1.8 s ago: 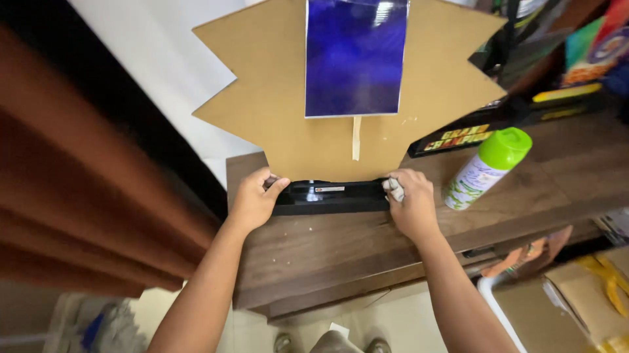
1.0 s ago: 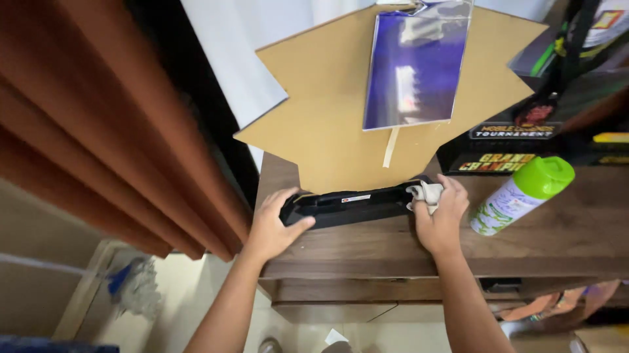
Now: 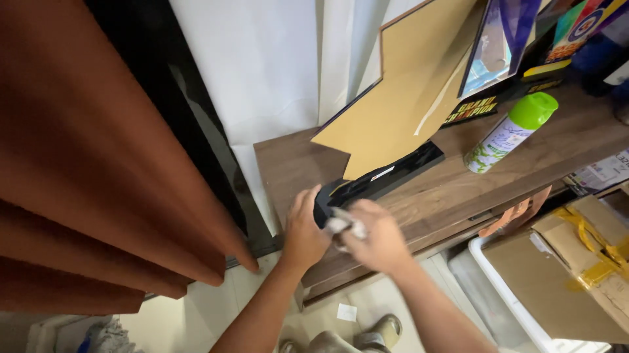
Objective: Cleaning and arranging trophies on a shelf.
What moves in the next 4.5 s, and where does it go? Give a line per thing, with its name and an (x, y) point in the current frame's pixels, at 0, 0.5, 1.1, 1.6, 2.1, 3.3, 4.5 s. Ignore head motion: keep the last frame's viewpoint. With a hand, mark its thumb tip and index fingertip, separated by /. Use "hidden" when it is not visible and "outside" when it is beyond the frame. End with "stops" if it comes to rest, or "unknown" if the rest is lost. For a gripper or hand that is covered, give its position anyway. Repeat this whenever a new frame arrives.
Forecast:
large fan-shaped trophy with black base: (418, 103) (405, 110) (404, 109) (404, 111) (404, 112) (391, 113) (391, 116)
crumpled white cloth: (344, 227) (349, 230) (346, 235) (340, 242) (343, 239) (382, 210) (368, 221)
left hand: (333, 220)/(319, 185) (334, 222)/(314, 194) (334, 220)/(314, 195) (333, 221)/(315, 196) (332, 223)/(315, 196) (329, 222)/(333, 209) (331, 224)/(334, 210)
right hand: (347, 234)/(341, 217) (343, 236)/(343, 204) (338, 235)/(342, 205) (336, 237)/(342, 204) (336, 234)/(344, 203) (373, 212)/(379, 187) (367, 216)/(371, 201)

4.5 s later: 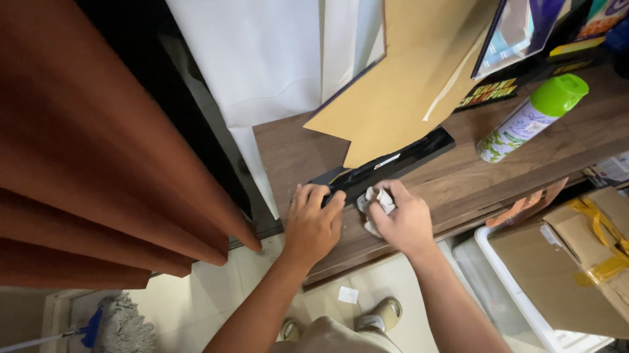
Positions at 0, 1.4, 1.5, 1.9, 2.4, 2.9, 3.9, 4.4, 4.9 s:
large fan-shaped trophy with black base: (405, 93) (403, 77) (382, 79) (382, 69) (373, 69) (385, 77) (398, 85) (408, 83) (405, 77)
crumpled white cloth: (376, 206) (452, 155) (445, 158) (451, 150) (448, 161) (445, 177) (411, 148) (361, 182) (461, 133)
left hand: (338, 208)/(341, 194) (398, 195)/(398, 168) (412, 187)/(410, 160) (449, 158)/(448, 137) (438, 156)/(436, 149) (414, 188)/(414, 180) (328, 206)/(303, 170) (333, 208)/(311, 170) (337, 209)/(313, 172)
right hand: (375, 200)/(380, 185) (461, 148)/(457, 129) (451, 149)/(446, 133) (444, 151)/(446, 137) (442, 167)/(447, 144) (449, 181)/(451, 162) (410, 149)/(416, 144) (366, 182)/(371, 175) (460, 138)/(470, 134)

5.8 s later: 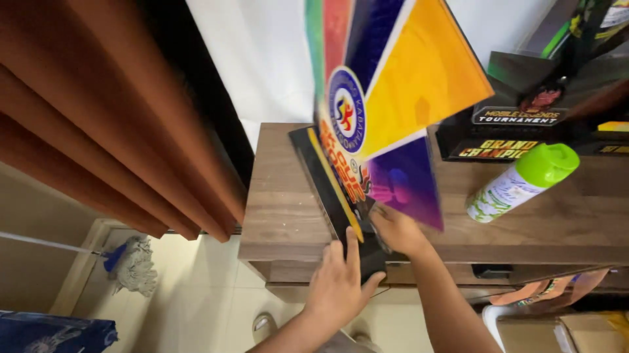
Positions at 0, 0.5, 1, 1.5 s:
large fan-shaped trophy with black base: (369, 123) (360, 94) (372, 82) (371, 58)
crumpled white cloth: (431, 194) (426, 197) (427, 161) (431, 136)
left hand: (382, 279)/(345, 229) (395, 248)/(379, 212) (307, 179)/(294, 139) (306, 157)/(291, 122)
right hand: (377, 209)/(377, 200) (402, 206)/(404, 196) (412, 163)/(416, 156) (405, 133)/(409, 126)

